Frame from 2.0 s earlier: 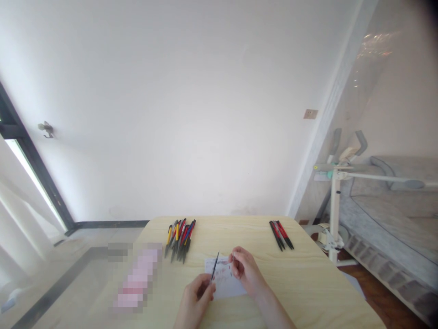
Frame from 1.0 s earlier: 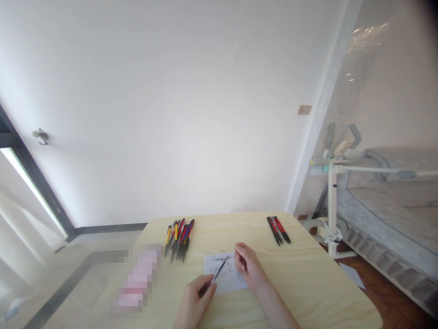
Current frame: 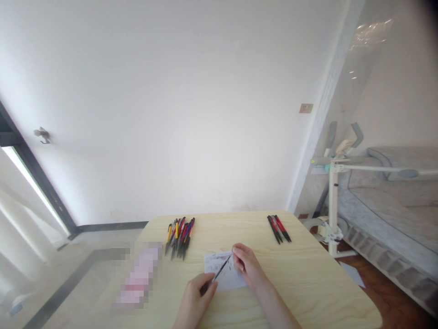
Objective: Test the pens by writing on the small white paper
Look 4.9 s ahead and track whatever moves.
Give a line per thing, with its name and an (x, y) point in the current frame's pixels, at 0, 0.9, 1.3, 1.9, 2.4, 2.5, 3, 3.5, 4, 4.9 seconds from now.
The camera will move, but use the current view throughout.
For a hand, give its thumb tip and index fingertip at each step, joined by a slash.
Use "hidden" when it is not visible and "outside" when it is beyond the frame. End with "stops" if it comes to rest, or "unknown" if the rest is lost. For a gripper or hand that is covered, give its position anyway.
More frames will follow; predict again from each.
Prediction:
right hand: (234, 249)/(234, 253) (232, 252)/(233, 254) (231, 255)/(231, 256) (230, 257)/(230, 257) (230, 257)/(230, 257) (229, 257)/(230, 257) (230, 257)/(229, 257) stops

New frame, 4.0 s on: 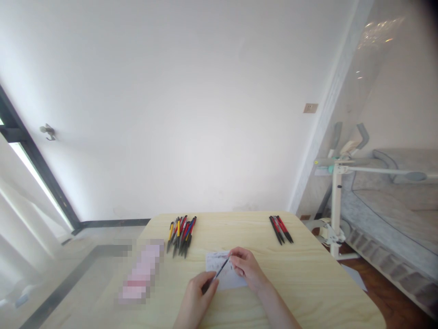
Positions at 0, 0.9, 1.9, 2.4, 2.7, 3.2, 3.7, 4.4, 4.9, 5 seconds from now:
pen with black grip and dark refill: (219, 272) (219, 273) (217, 271) (213, 267) stops
right hand: (230, 258)/(230, 258) (230, 259)/(229, 259) (235, 253)/(237, 257) (242, 245)/(243, 256) (240, 253)/(239, 259) (241, 267)/(233, 268) (237, 270)/(236, 275) (237, 268)/(235, 269) (237, 261)/(234, 258) (236, 262)/(234, 260)

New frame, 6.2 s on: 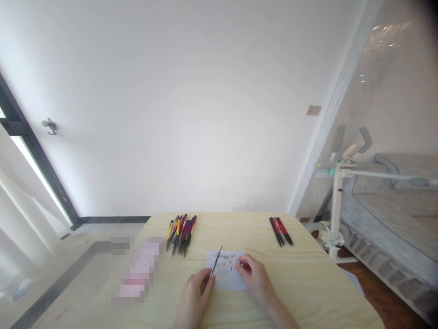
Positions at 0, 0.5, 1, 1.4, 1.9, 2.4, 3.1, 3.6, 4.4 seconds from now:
pen with black grip and dark refill: (214, 268) (213, 269) (214, 270) (217, 274) (220, 276) stops
clear plastic pen barrel: (242, 264) (247, 257) (246, 247) (245, 250) (244, 254) (243, 255) (243, 255) (242, 256) (239, 258)
left hand: (214, 276)/(215, 273) (215, 277)/(217, 275) (214, 277)/(216, 274) (217, 282)/(218, 278) (217, 284)/(222, 282) stops
right hand: (237, 265)/(238, 268) (244, 260)/(244, 260) (245, 250)/(245, 246) (251, 248)/(249, 247) (252, 250)/(249, 247) (251, 251)/(247, 248) (251, 251)/(248, 249) (249, 252)/(247, 249) (245, 254)/(243, 253)

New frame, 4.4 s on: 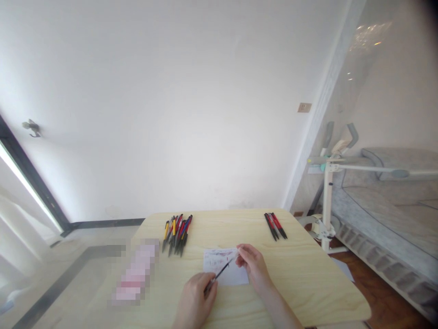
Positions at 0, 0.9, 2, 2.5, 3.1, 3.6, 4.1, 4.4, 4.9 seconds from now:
clear plastic pen barrel: (235, 254) (233, 258) (231, 259) stops
right hand: (241, 250)/(239, 249) (238, 253)/(236, 252) (233, 256)/(232, 255) (233, 256)/(232, 256) (233, 257)/(231, 256) (233, 257)/(231, 257) stops

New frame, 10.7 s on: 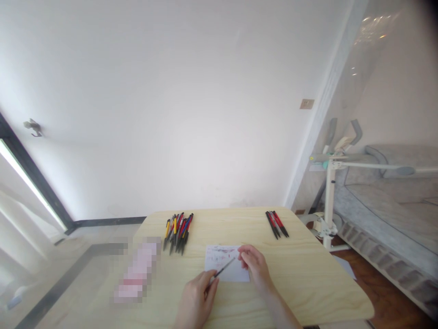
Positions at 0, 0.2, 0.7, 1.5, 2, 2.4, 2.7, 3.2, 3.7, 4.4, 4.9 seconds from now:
pen with black grip and dark refill: (220, 271) (220, 272) (221, 273) (222, 274) (222, 276) (223, 275) (219, 281) stops
clear plastic pen barrel: (235, 258) (235, 259) (235, 261) (235, 265) (236, 265) (236, 265) stops
left hand: (216, 282)/(220, 275) (217, 282)/(220, 276) (217, 283)/(220, 279) (218, 284)/(222, 279) (219, 285)/(222, 279) (218, 282)/(223, 278) (210, 279)/(211, 265) (153, 252)/(139, 242) unknown
right hand: (242, 253)/(240, 253) (240, 256)/(237, 256) (237, 260)/(234, 260) (236, 260)/(236, 266) (236, 259)/(239, 271) stops

